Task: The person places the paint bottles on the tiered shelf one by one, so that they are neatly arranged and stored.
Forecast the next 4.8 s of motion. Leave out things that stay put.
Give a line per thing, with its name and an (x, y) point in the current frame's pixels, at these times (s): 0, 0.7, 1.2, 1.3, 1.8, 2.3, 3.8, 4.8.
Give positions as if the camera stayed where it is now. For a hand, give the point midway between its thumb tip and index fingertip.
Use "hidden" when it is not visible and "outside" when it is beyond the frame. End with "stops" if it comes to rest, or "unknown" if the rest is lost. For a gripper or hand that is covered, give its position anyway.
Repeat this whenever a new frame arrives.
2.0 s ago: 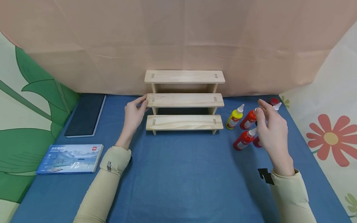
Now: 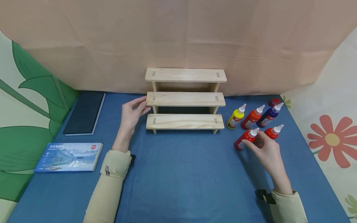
red paint bottle: (245, 139) (245, 139) (246, 135) (245, 134) (242, 127) (239, 119) (226, 91) (221, 88)
right hand: (243, 135) (243, 134) (244, 131) (244, 129) (241, 122) (239, 113) (226, 84) (225, 81)

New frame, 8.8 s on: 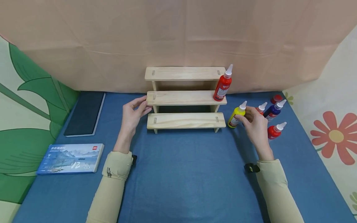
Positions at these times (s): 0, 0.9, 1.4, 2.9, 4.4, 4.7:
yellow paint bottle: (237, 116) (238, 113) (237, 111) (220, 102) (197, 92) (192, 88)
right hand: (236, 111) (239, 107) (238, 105) (220, 96) (196, 86) (190, 83)

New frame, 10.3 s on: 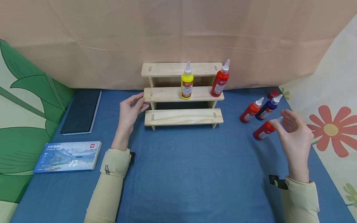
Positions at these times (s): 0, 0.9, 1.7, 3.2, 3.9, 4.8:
red paint bottle: (264, 130) (265, 129) (262, 130) (243, 120) (225, 115) (205, 110)
right hand: (277, 113) (269, 122) (267, 122) (245, 113) (228, 107) (209, 103)

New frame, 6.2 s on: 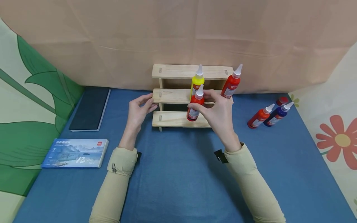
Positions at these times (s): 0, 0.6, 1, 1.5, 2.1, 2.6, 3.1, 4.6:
red paint bottle: (195, 106) (181, 97) (176, 95) (170, 90) (165, 83) (163, 84) stops
right hand: (193, 97) (178, 89) (171, 86) (165, 82) (159, 76) (157, 76) (156, 77) (168, 87)

